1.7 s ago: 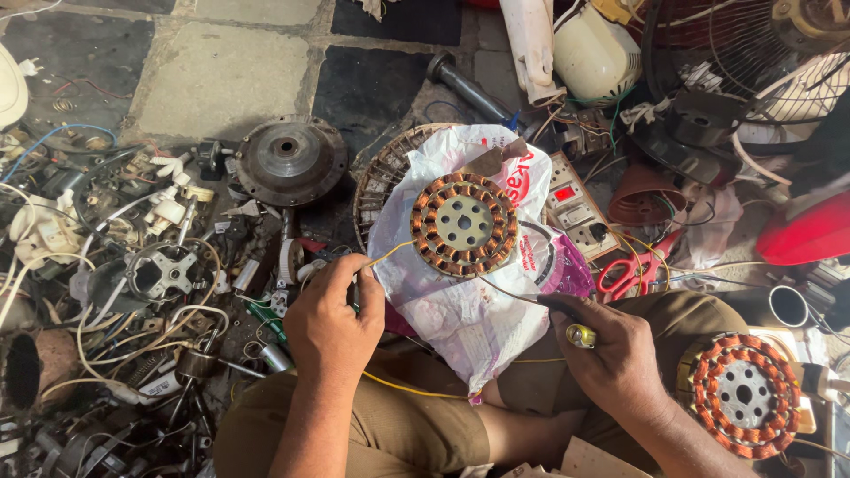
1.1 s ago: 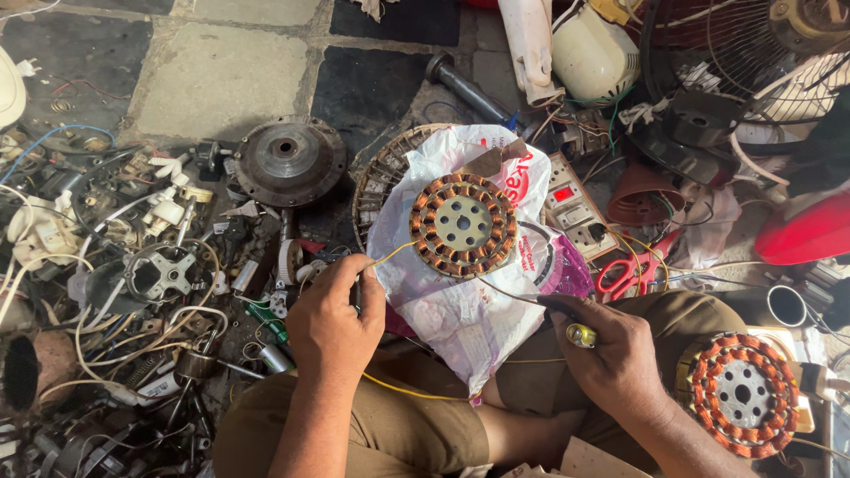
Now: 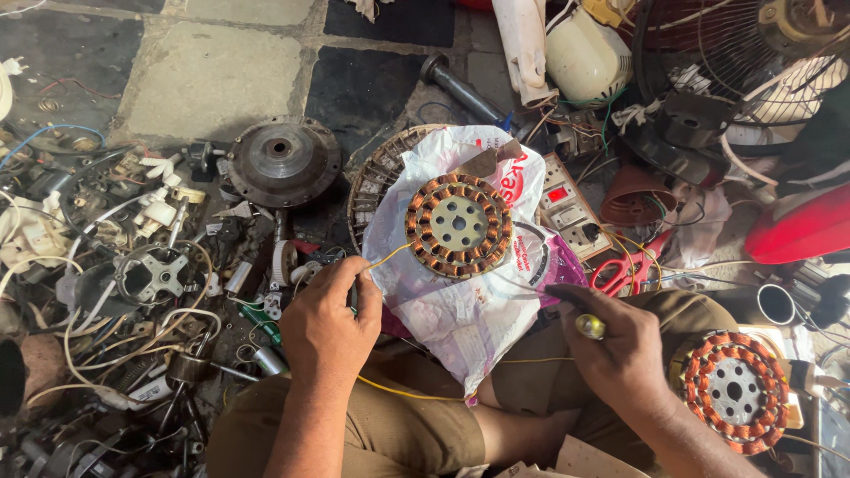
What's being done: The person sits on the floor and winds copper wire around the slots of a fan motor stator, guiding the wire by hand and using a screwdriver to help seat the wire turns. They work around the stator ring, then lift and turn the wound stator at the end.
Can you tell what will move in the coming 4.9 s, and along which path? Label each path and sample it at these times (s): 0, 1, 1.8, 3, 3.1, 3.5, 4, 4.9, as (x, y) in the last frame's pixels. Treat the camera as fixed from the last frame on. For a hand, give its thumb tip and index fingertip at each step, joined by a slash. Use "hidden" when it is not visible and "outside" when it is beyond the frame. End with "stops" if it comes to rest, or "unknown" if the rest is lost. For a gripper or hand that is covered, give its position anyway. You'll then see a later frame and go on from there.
yellow-handled screwdriver: (590, 327) (544, 232) (498, 217) (501, 213) (501, 213) (502, 212) (503, 212) outside
yellow wire lead: (372, 266) (366, 266) (363, 263) (359, 260) (361, 262) (359, 263) (359, 266) (452, 437)
dark yellow wire lead with black grip: (538, 289) (510, 212) (468, 204) (470, 204) (469, 204) (472, 205) (473, 204) (622, 451)
left hand: (363, 274)/(360, 265) (360, 274)/(356, 264) (355, 272)/(351, 262) (351, 270)/(346, 259) (354, 271)/(350, 261) (352, 271)/(347, 261) (352, 275)/(347, 265) (447, 461)/(444, 447)
right hand: (565, 309)/(559, 287) (526, 233)/(526, 209) (491, 232)/(484, 198) (490, 230)/(482, 201) (490, 232)/(482, 203) (491, 231)/(488, 199) (493, 230)/(487, 200) outside/(636, 459)

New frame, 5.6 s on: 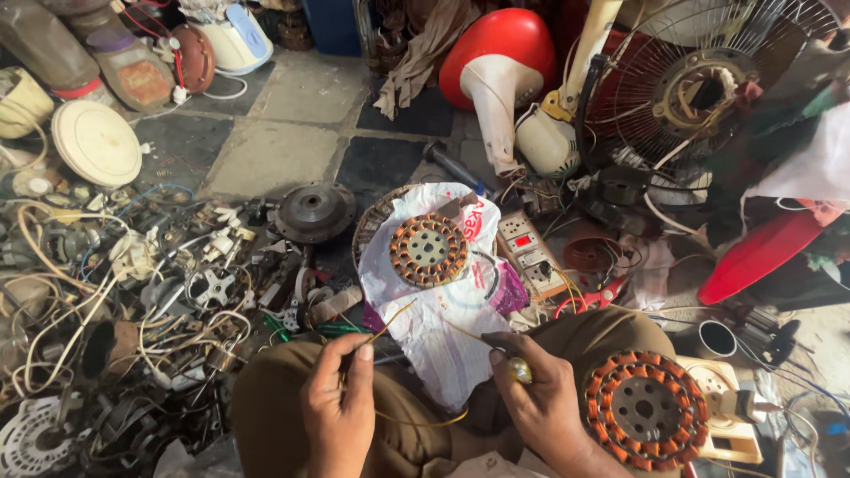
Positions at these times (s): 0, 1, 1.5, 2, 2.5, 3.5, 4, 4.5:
yellow-handled screwdriver: (519, 370) (406, 319) (477, 209) (436, 214) stops
yellow wire lead: (372, 340) (371, 290) (343, 222) (354, 218) stops
dark yellow wire lead with black grip: (479, 337) (383, 298) (347, 223) (356, 218) stops
left hand: (365, 350)/(367, 342) (370, 298)/(376, 288) (344, 227)/(350, 232) (354, 222)/(363, 219) (355, 225)/(363, 226) stops
right hand: (497, 356)/(490, 343) (391, 311)/(389, 299) (451, 201)/(436, 212) (401, 216)/(411, 213) (396, 219)/(408, 214) (396, 219)/(408, 215) (405, 211)/(415, 210) (404, 210)/(417, 209)

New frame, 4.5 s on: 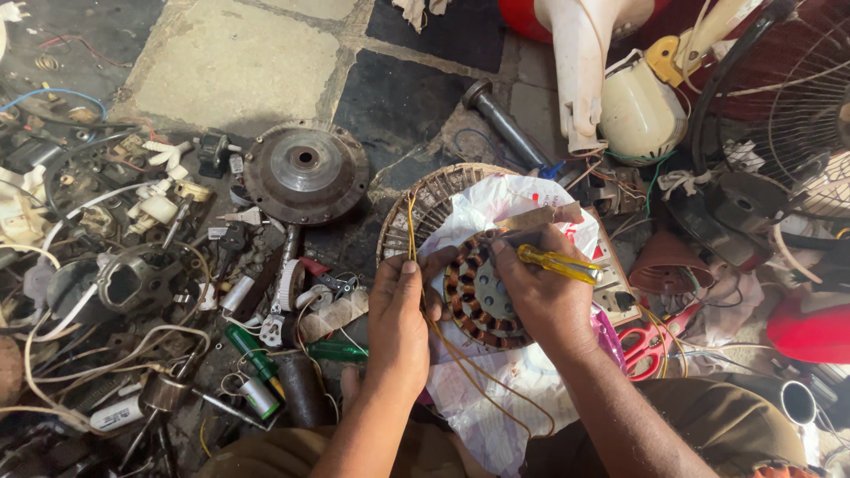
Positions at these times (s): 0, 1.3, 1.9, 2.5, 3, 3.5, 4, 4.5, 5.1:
yellow-handled screwdriver: (555, 263) (545, 271) (544, 270) (547, 279) (538, 285) (540, 284) (455, 333) (612, 283) (604, 236)
yellow wire lead: (412, 254) (412, 252) (411, 253) (412, 253) (413, 254) (412, 255) (422, 283) (405, 270) (429, 255)
dark yellow wire lead with black grip: (414, 254) (413, 252) (412, 253) (413, 253) (414, 254) (413, 255) (427, 294) (569, 274) (549, 238)
left hand: (411, 261)/(423, 264) (412, 262)/(424, 262) (411, 263)/(424, 263) (411, 263)/(425, 260) (411, 262)/(426, 259) (411, 262)/(423, 263) (416, 301)/(429, 287) (395, 281)/(392, 262) (423, 263)/(418, 257)
right hand: (499, 247)/(517, 244) (486, 261)/(498, 253) (483, 261)/(498, 252) (484, 280)/(488, 273) (480, 299)/(487, 291) (480, 303)/(486, 295) (438, 347)/(438, 326) (580, 300)/(584, 276) (567, 249)/(564, 231)

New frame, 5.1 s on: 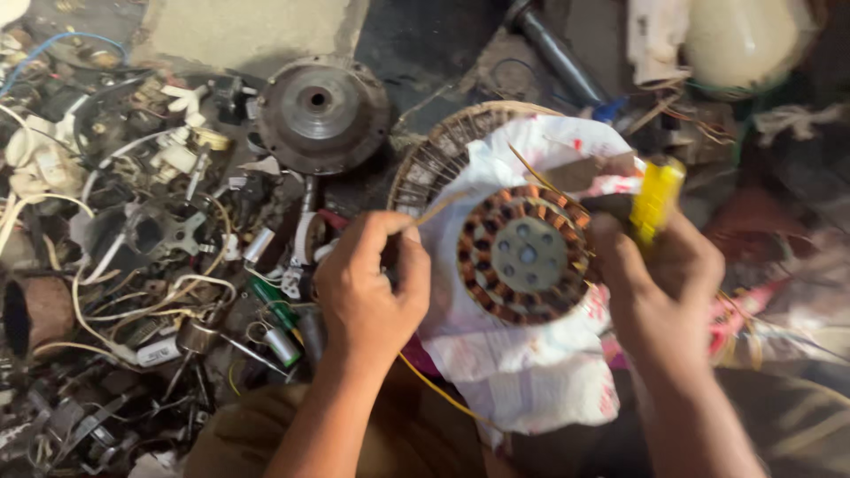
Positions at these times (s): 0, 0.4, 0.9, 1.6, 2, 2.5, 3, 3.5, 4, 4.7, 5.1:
yellow-handled screwdriver: (655, 202) (638, 289) (592, 343) (575, 339) (574, 337) (574, 335) (608, 281) (585, 261) stops
dark yellow wire lead with black grip: (578, 202) (570, 268) (533, 317) (523, 314) (522, 314) (525, 313) (564, 259) (555, 253) stops
right hand: (601, 217)/(599, 193) (598, 291)/(598, 269) (559, 336)/(550, 317) (550, 339)/(542, 315) (550, 338)/(543, 317) (551, 338)/(547, 316) (583, 294)/(590, 283) (567, 277)/(578, 263) stops

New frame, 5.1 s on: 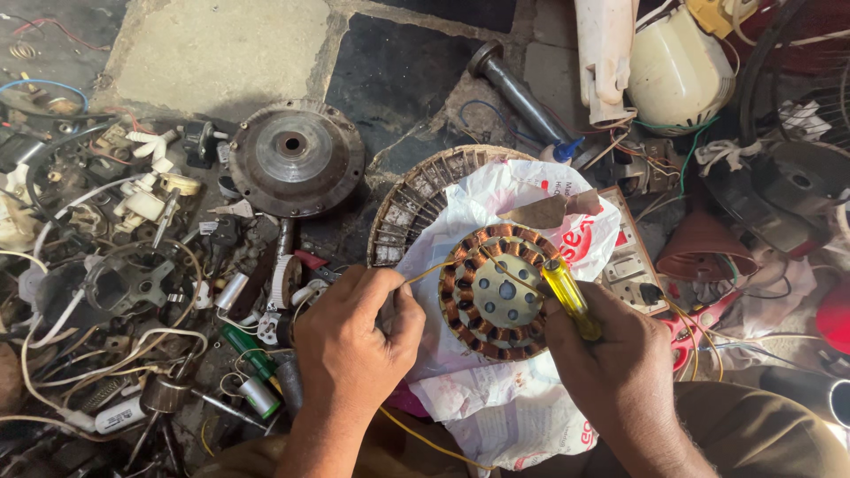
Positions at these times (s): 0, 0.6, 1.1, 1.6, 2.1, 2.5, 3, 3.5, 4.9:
yellow-handled screwdriver: (567, 293) (579, 286) (573, 271) (583, 263) (584, 269) (579, 272) (583, 273) (583, 273) (594, 276)
dark yellow wire lead with black grip: (538, 292) (544, 278) (544, 263) (550, 256) (550, 261) (545, 264) (550, 265) (548, 262) (553, 272)
left hand: (402, 288)/(395, 285) (401, 293)/(396, 292) (397, 295)/(389, 293) (398, 295)/(391, 293) (399, 295)/(389, 295) stops
right hand: (552, 311)/(555, 300) (563, 301)/(574, 303) (563, 296)/(573, 273) (568, 285)/(576, 267) (565, 292)/(576, 274) (563, 293)/(570, 276) (566, 294)/(572, 275) (563, 293)/(570, 272) (569, 296)/(575, 280)

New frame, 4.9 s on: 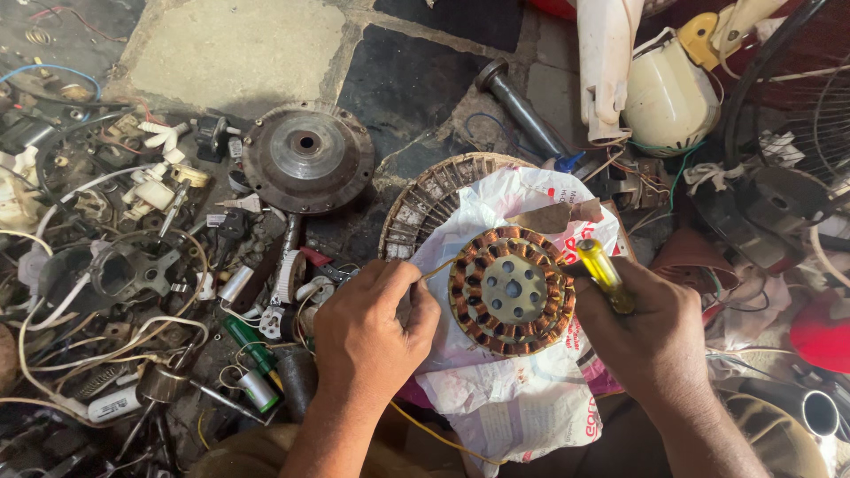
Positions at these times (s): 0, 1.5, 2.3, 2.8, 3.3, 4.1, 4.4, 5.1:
yellow-handled screwdriver: (602, 272) (607, 261) (588, 279) (589, 288) (573, 337) (565, 336) (568, 325) (666, 350)
dark yellow wire lead with black grip: (563, 268) (574, 253) (559, 269) (556, 280) (537, 329) (526, 330) (534, 316) (612, 328)
right hand: (578, 289)/(583, 276) (591, 273)/(598, 262) (574, 299)/(578, 273) (575, 306)/(583, 284) (565, 351)/(559, 318) (564, 356)/(554, 324) (564, 347)/(559, 310) (633, 359)/(632, 341)

